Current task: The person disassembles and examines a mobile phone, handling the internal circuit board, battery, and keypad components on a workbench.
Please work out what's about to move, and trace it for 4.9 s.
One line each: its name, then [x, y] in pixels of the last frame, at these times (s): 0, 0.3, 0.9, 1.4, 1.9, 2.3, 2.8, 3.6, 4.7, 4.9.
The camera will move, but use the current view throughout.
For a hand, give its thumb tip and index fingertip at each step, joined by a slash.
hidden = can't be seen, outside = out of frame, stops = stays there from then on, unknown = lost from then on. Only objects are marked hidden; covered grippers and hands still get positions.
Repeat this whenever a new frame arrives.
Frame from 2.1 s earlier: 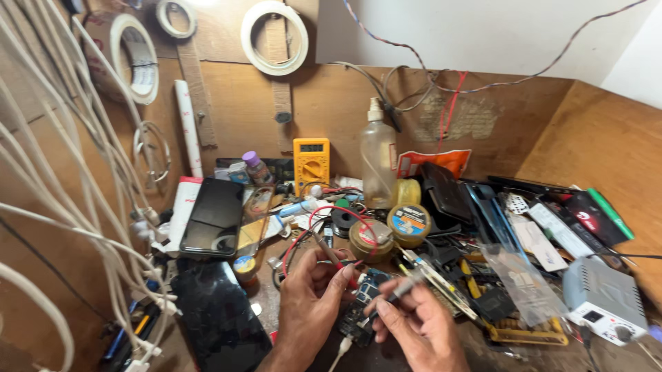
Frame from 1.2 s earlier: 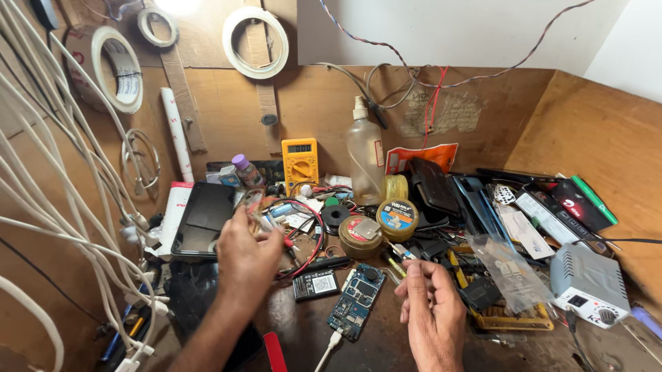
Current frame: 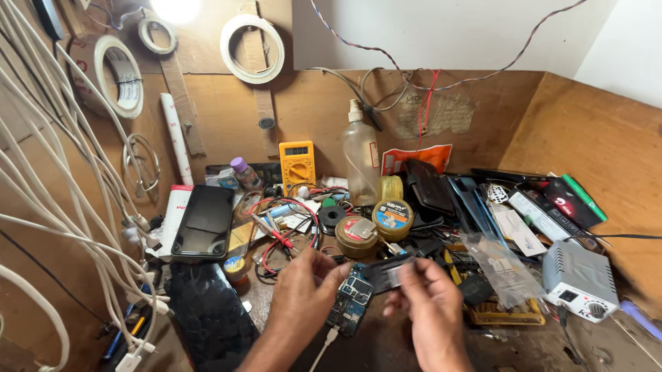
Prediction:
blue phone circuit board: [352, 300] [362, 286] [344, 284] [325, 284] [325, 285] [326, 281] [318, 294] [332, 269] [329, 271] [326, 277]
black phone battery: [391, 274] [411, 270] [412, 269] [397, 283] [394, 283] [393, 285] [395, 277] [393, 277] [388, 273] [391, 271]
white USB cable: [325, 347] [318, 348] [303, 350] [300, 348] [303, 351] [296, 349] [298, 354] [304, 341] [313, 351] [315, 352]
left hand: [349, 272]/[329, 271] [373, 311]/[332, 275] [345, 286]/[334, 280] [304, 267]/[331, 273] [318, 275]/[336, 277] [328, 278]/[335, 274] [310, 265]/[330, 276] [315, 263]/[339, 263] [342, 286]/[314, 247] [318, 277]/[332, 273]
right hand: [408, 269]/[399, 271] [426, 267]/[419, 270] [416, 270]/[419, 269] [404, 272]/[391, 279] [390, 279]/[384, 287] [389, 278]/[384, 288] [389, 280]/[385, 279] [389, 279]/[380, 264] [393, 282]/[391, 259] [401, 275]/[400, 261]

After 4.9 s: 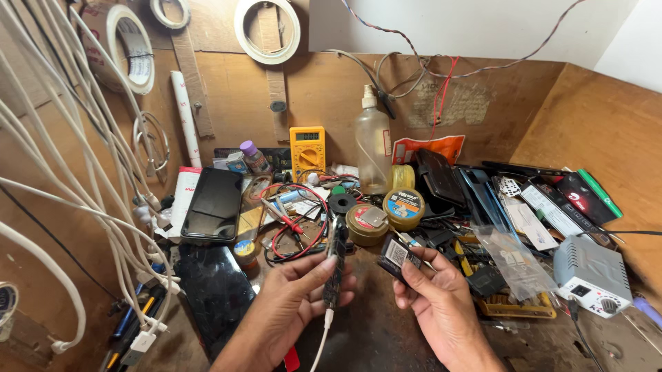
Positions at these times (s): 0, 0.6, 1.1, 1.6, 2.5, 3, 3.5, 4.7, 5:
blue phone circuit board: [335, 263] [340, 270] [342, 272] [341, 269] [340, 277] [340, 279] [342, 279] [368, 268] [387, 257]
black phone battery: [399, 260] [390, 257] [377, 269] [356, 277] [351, 280] [350, 281] [351, 281] [373, 267] hidden
white USB cable: [324, 337] [330, 340] [330, 343] [333, 346] [337, 346] [339, 350] [341, 350] [387, 331] [427, 309]
left hand: [327, 262]/[340, 260] [322, 263]/[348, 266] [326, 266]/[350, 268] [331, 271]/[350, 271] [335, 272]/[352, 272] [336, 273]/[353, 272] [338, 272]/[353, 273] [321, 233]/[353, 232] [333, 224]/[361, 220]
right hand: [409, 264]/[408, 251] [394, 277]/[394, 245] [398, 263]/[387, 269] [368, 266]/[366, 252] [348, 310]/[350, 257] [346, 311]/[347, 256] [342, 310]/[351, 255] [376, 281]/[370, 250] [411, 259]/[387, 242]

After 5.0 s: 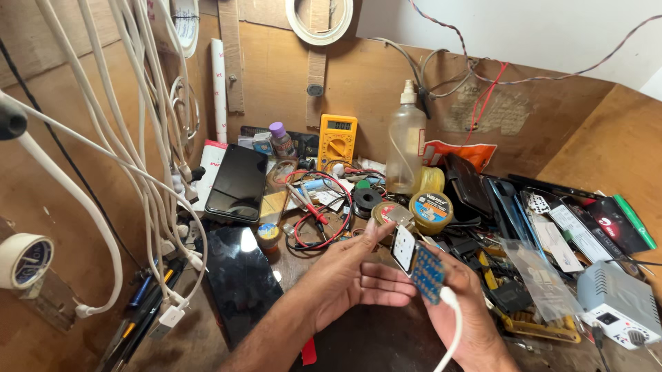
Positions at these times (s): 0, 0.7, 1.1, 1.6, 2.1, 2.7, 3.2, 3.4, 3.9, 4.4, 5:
blue phone circuit board: [419, 266] [447, 257] [451, 258] [450, 260] [443, 259] [441, 261] [439, 263] [439, 263] [440, 263] [446, 263] [448, 261]
white USB cable: [458, 325] [530, 305] [536, 308] [536, 310] [523, 314] [507, 337] [496, 347] [499, 342] [506, 332] stops
white keypad membrane: [403, 248] [424, 244] [428, 244] [426, 247] [422, 249] stops
left hand: [371, 225]/[396, 224] [363, 225]/[384, 235] [368, 232]/[384, 235] [392, 230]/[395, 208] [418, 232]/[430, 215] [413, 238]/[423, 225] [414, 241]/[422, 231] [413, 243]/[417, 232] [412, 244]/[410, 238] [411, 242]/[411, 240] [407, 241]/[408, 242]
right hand: [448, 271]/[418, 249] [489, 255]/[449, 245] [499, 260]/[453, 246] [498, 259]/[455, 246] [488, 255]/[451, 248] [486, 264]/[445, 249] [478, 260]/[450, 251] [480, 264]/[452, 253] [490, 272]/[453, 253] [492, 265]/[450, 253] [493, 261]/[455, 248]

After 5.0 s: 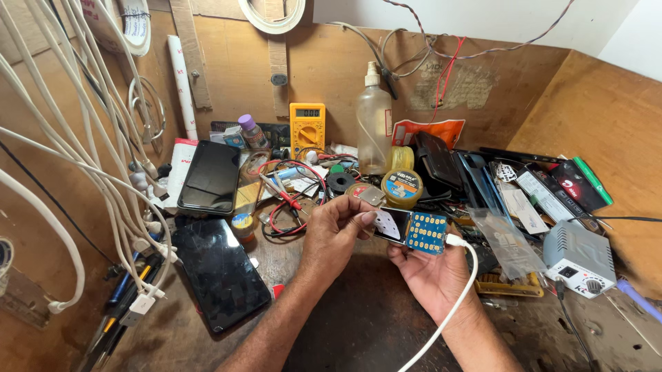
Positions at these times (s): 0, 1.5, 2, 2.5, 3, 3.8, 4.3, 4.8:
blue phone circuit board: [412, 229] [440, 236] [442, 236] [443, 235] [443, 235] [410, 224] [416, 228] [414, 229]
white USB cable: [468, 289] [472, 289] [470, 288] [472, 288] [473, 287] [479, 288] stops
white keypad membrane: [386, 224] [421, 233] [424, 235] [429, 237] stops
left hand: [371, 214]/[373, 216] [410, 216]/[399, 218] [416, 219]/[411, 222] [424, 222]/[413, 224] [426, 221]/[415, 222] [423, 217]/[396, 207] [381, 212]/[376, 221] [393, 227]/[391, 218]

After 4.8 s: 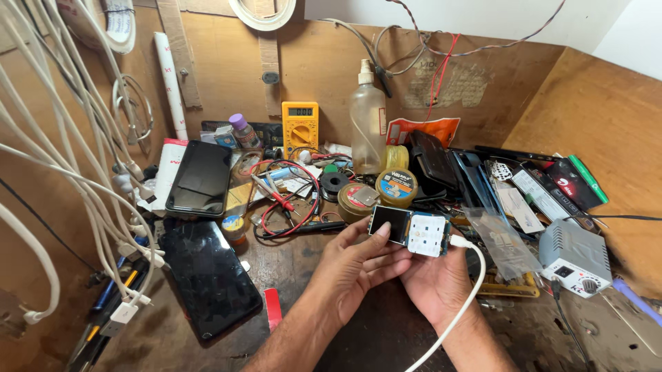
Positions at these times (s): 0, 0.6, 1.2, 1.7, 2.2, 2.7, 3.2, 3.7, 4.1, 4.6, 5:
blue phone circuit board: [408, 229] [404, 230] [356, 224] [346, 225] [344, 229] [309, 208] [349, 229] [346, 224] [346, 222] [355, 232] [348, 222]
black phone battery: hidden hidden hidden hidden hidden hidden hidden [355, 238] [362, 240] [370, 241] [390, 218]
white USB cable: [475, 291] [473, 293] [422, 302] [399, 329] [396, 329] [402, 330] [391, 319] stops
white keypad membrane: [426, 235] [421, 236] [377, 238] [361, 242] [358, 246] [328, 222] [357, 252] hidden hidden hidden [356, 271]
left hand: [386, 228]/[384, 219] [391, 234]/[380, 210] [353, 221]/[331, 192] [346, 221]/[343, 213] [345, 222]/[342, 216] [317, 200]/[313, 199] [350, 223]/[344, 217] [354, 220]/[353, 224] [353, 224]/[358, 210] [363, 232]/[365, 217] [356, 222]/[357, 211]
right hand: [454, 227]/[418, 221] [450, 228]/[415, 222] [436, 232]/[404, 236] [381, 259]/[376, 275] [377, 264]/[373, 278] [385, 267]/[379, 281] [372, 252]/[376, 242] [365, 247]/[373, 238] [367, 243]/[365, 229] [369, 251]/[369, 236] [393, 236]/[398, 221]

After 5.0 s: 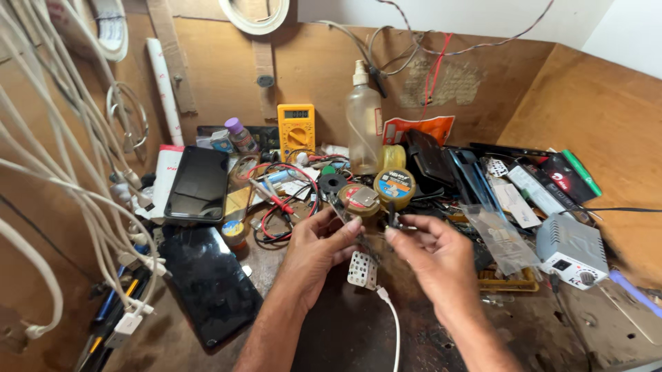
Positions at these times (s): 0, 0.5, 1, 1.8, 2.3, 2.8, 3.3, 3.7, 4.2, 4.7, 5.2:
blue phone circuit board: [349, 223] [336, 211] [334, 211] [336, 198] [334, 198] [335, 199] [336, 201] [336, 203] [331, 208] [330, 206] [325, 208]
black phone battery: [391, 218] [400, 262] [400, 262] hidden hidden hidden hidden hidden hidden hidden hidden
small metal shield plate: [364, 196] [364, 196] [359, 192] [348, 191] [345, 201] [347, 202] [346, 206] [346, 210] [344, 215] [342, 213] [337, 219]
left hand: [357, 223]/[357, 211] [331, 202]/[341, 199] [314, 199]/[333, 196] [336, 209]/[342, 193] [339, 213]/[340, 188] [345, 219]/[341, 193] [343, 220]/[344, 202] [342, 220]/[345, 207] [334, 220]/[341, 210] [330, 216]/[339, 211] [328, 218]/[339, 212]
right hand: [394, 235]/[399, 220] [404, 244]/[417, 227] [359, 197]/[375, 187] [352, 201]/[352, 188] [354, 218]/[351, 194] [355, 221]/[353, 198] [355, 225]/[350, 202] [353, 228]/[349, 205] [348, 238]/[344, 213] [345, 240]/[345, 215] [341, 243]/[340, 222]

